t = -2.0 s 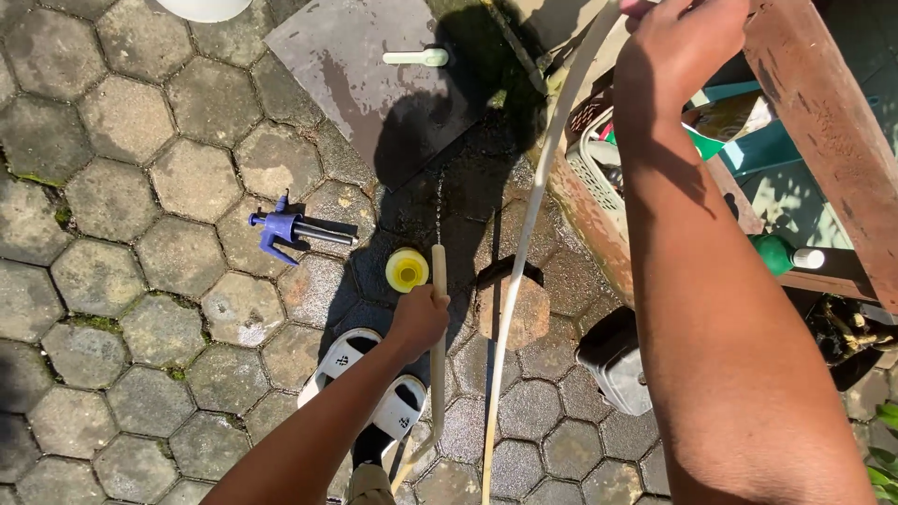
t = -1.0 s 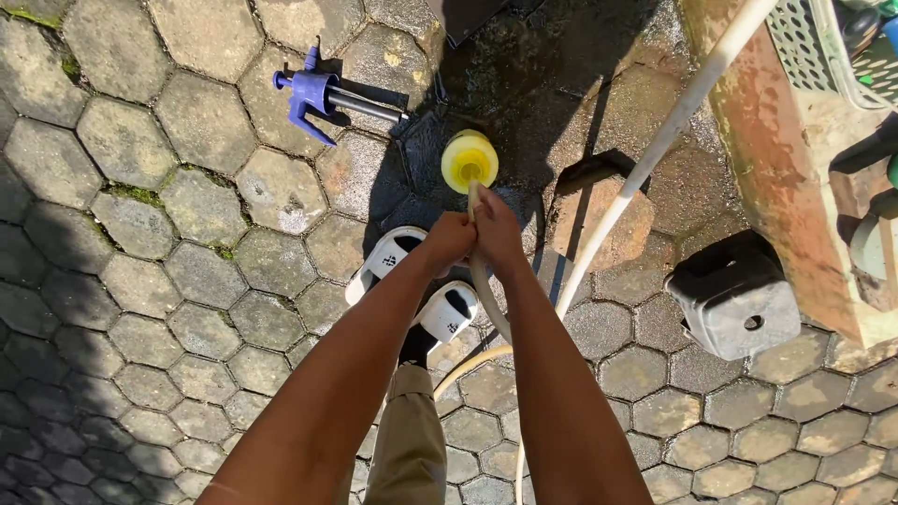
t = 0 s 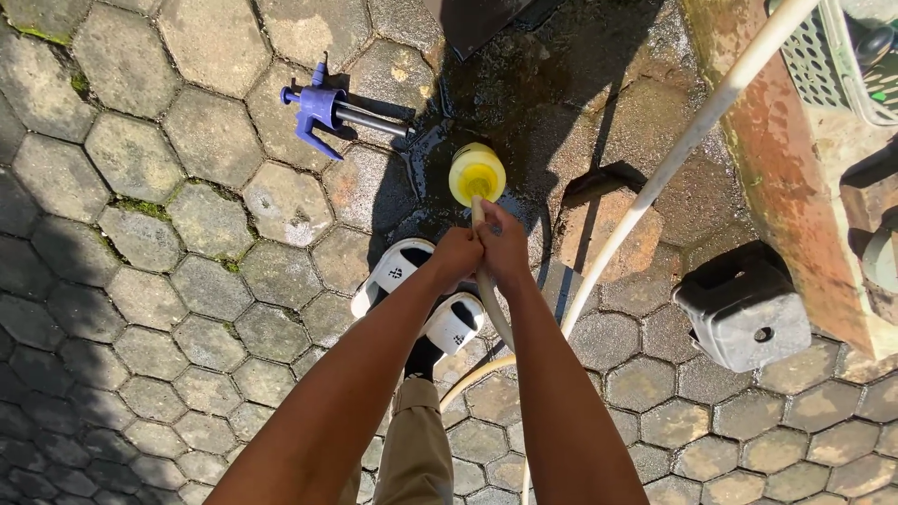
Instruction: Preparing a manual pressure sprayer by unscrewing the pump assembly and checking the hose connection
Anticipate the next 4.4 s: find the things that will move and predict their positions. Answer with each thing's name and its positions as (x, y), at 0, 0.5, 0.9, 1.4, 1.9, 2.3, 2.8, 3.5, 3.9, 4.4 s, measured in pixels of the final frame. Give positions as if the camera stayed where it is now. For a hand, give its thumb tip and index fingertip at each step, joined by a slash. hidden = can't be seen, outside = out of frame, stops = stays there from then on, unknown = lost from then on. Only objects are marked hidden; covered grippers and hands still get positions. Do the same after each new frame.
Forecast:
cream garden hose: (485, 288) (525, 265) (602, 277) (589, 250) (591, 280) (547, 277) (588, 162) (487, 305) stops
blue sprayer pump head: (321, 109) (321, 109) (321, 109) (321, 109) (321, 109) (321, 109) (326, 113) (425, 163) (454, 238) (474, 242)
left hand: (486, 234)/(495, 251) (548, 208)/(542, 193) (650, 218)/(647, 211) (618, 162)/(596, 125) (595, 187)/(578, 148) (486, 184)/(492, 143) (394, 136)/(400, 127) (458, 178)/(459, 174) (486, 251)/(481, 247) (457, 181)/(467, 146)
right hand: (475, 223)/(480, 201) (832, 55)/outside unknown

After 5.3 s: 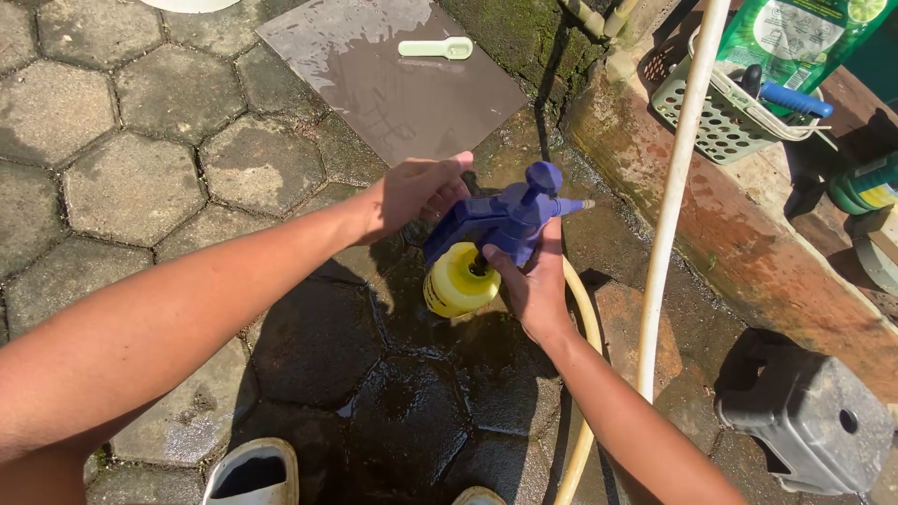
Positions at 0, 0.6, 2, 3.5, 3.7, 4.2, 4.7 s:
blue sprayer pump head: (512, 222) (479, 255) (484, 259) (478, 251) (475, 260) (464, 163) (450, 79)
yellow sprayer bottle: (460, 281) (460, 281) (460, 281) (460, 281) (460, 281) (456, 253) (469, 210)
left hand: (468, 160)/(467, 195) (452, 254)/(471, 217) (492, 281)/(477, 229) (459, 251)/(469, 213) (467, 279)/(471, 249) (467, 189)/(456, 183) (448, 84)/(422, 109)
right hand: (483, 245)/(517, 203) (523, 280)/(522, 265) (533, 266)/(530, 255) (473, 270)/(501, 299) (490, 270)/(491, 292) (534, 236)/(509, 231) (527, 176)/(490, 180)

